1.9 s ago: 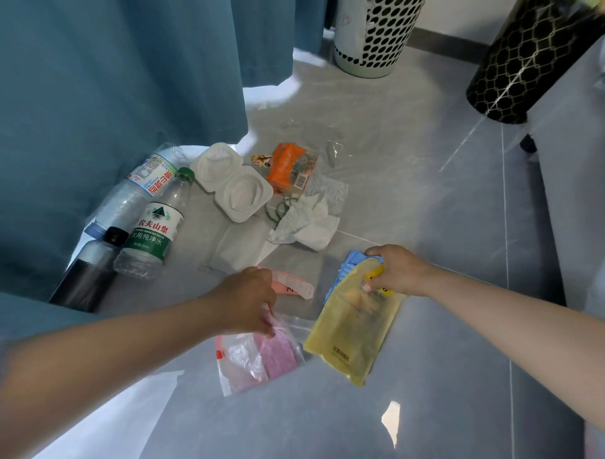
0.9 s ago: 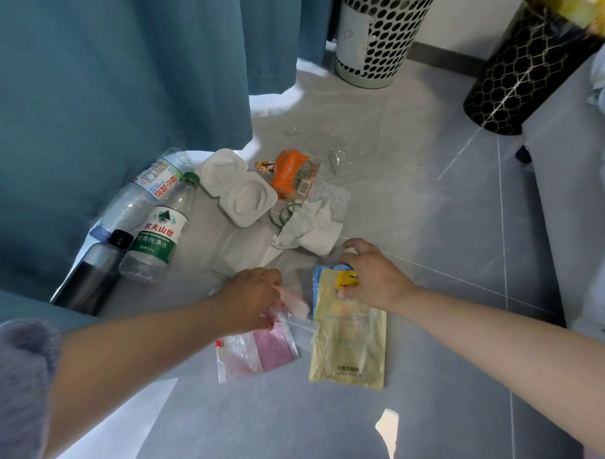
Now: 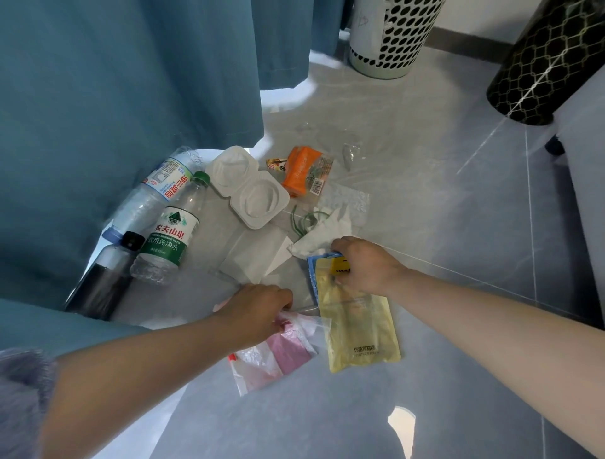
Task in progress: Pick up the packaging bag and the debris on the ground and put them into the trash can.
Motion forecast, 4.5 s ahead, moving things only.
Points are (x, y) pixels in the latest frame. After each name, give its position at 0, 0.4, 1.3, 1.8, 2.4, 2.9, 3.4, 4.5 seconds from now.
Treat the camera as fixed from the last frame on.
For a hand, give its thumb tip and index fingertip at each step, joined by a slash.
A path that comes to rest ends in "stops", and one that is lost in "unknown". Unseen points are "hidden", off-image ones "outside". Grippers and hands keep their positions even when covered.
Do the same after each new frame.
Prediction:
pink and white plastic bag: (270, 353) (268, 362) (255, 372) (253, 369) (273, 286) outside hidden hidden
yellow and blue packaging bags: (356, 315) (359, 317) (360, 357) (357, 346) (436, 268) hidden hidden hidden
clear bag with pink strip: (301, 317) (299, 312) (298, 317) (295, 327) (317, 215) outside hidden hidden
crumpled white tissue with green string: (321, 234) (326, 242) (337, 267) (329, 267) (400, 193) outside hidden hidden
left hand: (292, 318)/(291, 300) (287, 324)/(281, 315) (279, 331)/(268, 326) (275, 323)/(256, 323) (291, 246)/(253, 241) unknown
right hand: (337, 276)/(336, 258) (344, 275)/(336, 236) (355, 311)/(351, 298) (360, 300)/(362, 292) (461, 225)/(445, 211) unknown

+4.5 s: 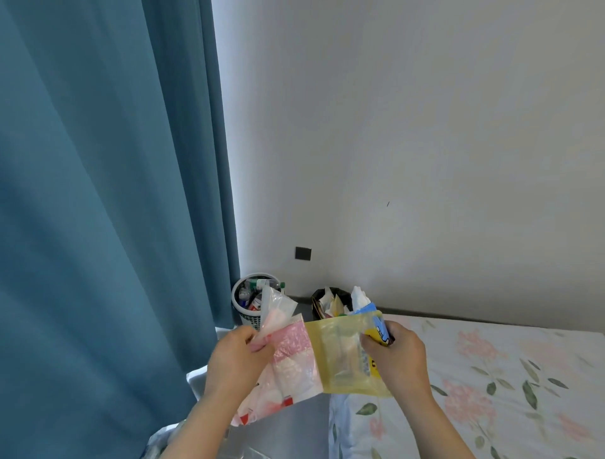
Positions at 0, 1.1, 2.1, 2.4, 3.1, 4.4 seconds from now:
pink and white plastic bag: (284, 369) (322, 238) (322, 260) (323, 276) (326, 296) (331, 316)
yellow and blue packaging bags: (350, 354) (357, 235) (343, 267) (340, 285) (337, 313) (324, 326)
clear bag with pink strip: (275, 309) (317, 215) (322, 247) (321, 263) (325, 283) (329, 298)
crumpled white tissue with green string: (359, 298) (368, 213) (352, 255) (349, 274) (349, 304) (348, 308)
left hand: (265, 338)/(256, 352) (313, 227)/(307, 230) (318, 254)/(313, 255) (318, 271)/(315, 270) (321, 292)/(319, 292) (330, 307)/(325, 306)
right hand: (367, 338)/(384, 351) (370, 230)/(375, 233) (353, 268)/(357, 266) (349, 285)/(353, 286) (343, 310)/(344, 312) (336, 318)/(339, 313)

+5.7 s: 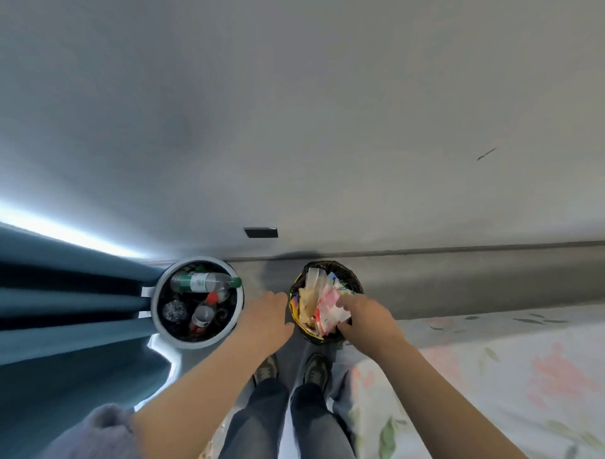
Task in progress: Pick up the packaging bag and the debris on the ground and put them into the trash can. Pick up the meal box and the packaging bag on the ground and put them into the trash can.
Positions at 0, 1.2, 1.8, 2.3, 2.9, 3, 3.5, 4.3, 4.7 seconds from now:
left hand: (291, 316)/(284, 299) outside unknown
right hand: (342, 317)/(334, 298) outside outside unknown

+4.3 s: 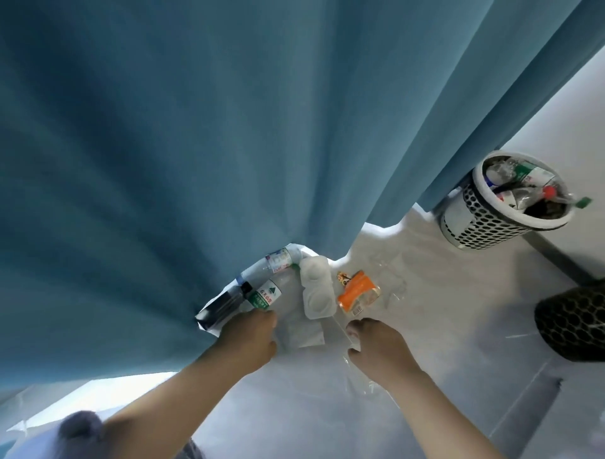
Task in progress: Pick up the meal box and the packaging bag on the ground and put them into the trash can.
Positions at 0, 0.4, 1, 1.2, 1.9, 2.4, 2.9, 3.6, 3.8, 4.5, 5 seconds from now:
white clamshell meal box: (318, 287) (318, 287) (318, 287) (318, 287) (318, 287) (318, 287) (318, 287) (318, 287) (318, 287) (321, 295) (317, 304)
flat translucent white bag: (304, 333) (304, 333) (304, 333) (304, 333) (307, 332) (309, 333) (307, 332) (315, 302) (321, 292) (318, 297) (314, 306)
clear bag with white lettering: (361, 379) (361, 379) (361, 379) (361, 379) (361, 372) (357, 372) (354, 367) (358, 322) (358, 320) (356, 338) (351, 348)
orange and clear snack bag: (358, 292) (358, 292) (358, 292) (358, 292) (358, 292) (358, 292) (358, 292) (355, 289) (356, 287) (351, 304) (351, 315)
left hand: (274, 334)/(273, 322) (287, 316)/(287, 303) (289, 330)/(288, 317) (295, 335)/(292, 317) (305, 338)/(298, 312) (303, 341)/(296, 318) (301, 343)/(294, 334) (311, 312)/(305, 304) (317, 302)/(309, 292) (319, 310)/(305, 294) (313, 321)/(297, 288)
right hand: (348, 342)/(345, 326) (334, 332)/(332, 321) (344, 351)/(345, 337) (352, 354)/(351, 337) (359, 372)/(363, 335) (353, 365)/(361, 338) (360, 344)/(357, 343) (361, 308)/(364, 297) (354, 301)/(362, 282) (346, 324)/(352, 286) (344, 332)/(351, 300)

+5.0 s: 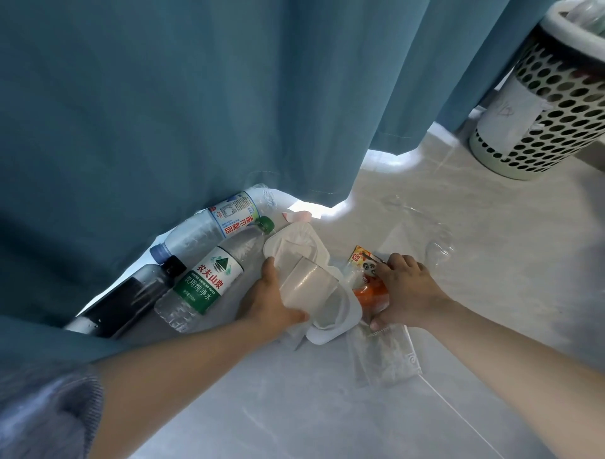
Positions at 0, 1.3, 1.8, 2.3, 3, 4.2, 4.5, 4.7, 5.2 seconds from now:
white clamshell meal box: (312, 282) (322, 296) (327, 293) (319, 294) (311, 304) (303, 251) (390, 129) hidden hidden
flat translucent white bag: (307, 287) (314, 290) (321, 292) (329, 303) (327, 298) (317, 224) (393, 95) hidden hidden
clear bag with white lettering: (385, 353) (400, 386) (396, 391) (400, 400) (398, 398) (463, 266) outside hidden hidden
orange and clear snack bag: (372, 293) (403, 331) (396, 336) (397, 342) (392, 340) (538, 313) outside hidden hidden
left hand: (309, 312)/(272, 258) (306, 299)/(292, 286) (313, 304)/(296, 294) (309, 314)/(316, 300) (298, 296)/(319, 270) (320, 231)/(313, 211) (408, 100)/(377, 90) unknown
right hand: (369, 325)/(370, 268) (400, 347)/(417, 336) (393, 350)/(402, 337) (396, 357)/(398, 337) (393, 354)/(391, 332) (493, 264)/(491, 241) outside unknown

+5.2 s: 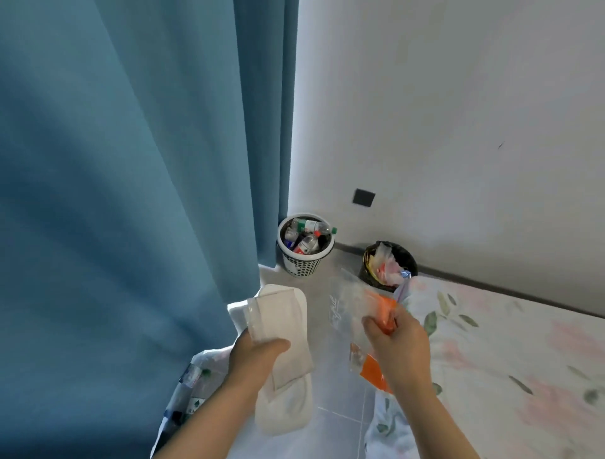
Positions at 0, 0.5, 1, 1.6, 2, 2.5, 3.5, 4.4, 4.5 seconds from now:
white clamshell meal box: (283, 360) (394, 298) (393, 208) (394, 169) (403, 190) (387, 229) (403, 242) (413, 209) (413, 209)
flat translucent white bag: (282, 336) (368, 275) (378, 206) (386, 179) (393, 202) (380, 239) (403, 249) stops
clear bag with white lettering: (352, 305) (472, 244) (457, 193) (467, 183) (451, 205) (417, 244) (410, 249) hidden hidden
orange and clear snack bag: (376, 345) (516, 300) (477, 235) (477, 209) (458, 220) (419, 257) (408, 254) hidden hidden
left hand: (294, 340)/(282, 325) (383, 274)/(372, 263) (389, 198)/(383, 193) (394, 169)/(390, 165) (399, 192)/(392, 192) (383, 232)/(377, 230) (395, 242)/(387, 241) (386, 205)/(383, 206) (387, 196)/(383, 197)
right hand: (368, 315)/(374, 323) (514, 264)/(536, 275) (485, 199)/(486, 205) (487, 189)/(488, 194) (461, 208)/(464, 208) (424, 246)/(426, 249) (416, 257)/(417, 258) (417, 204)/(414, 205) (419, 193)/(415, 193)

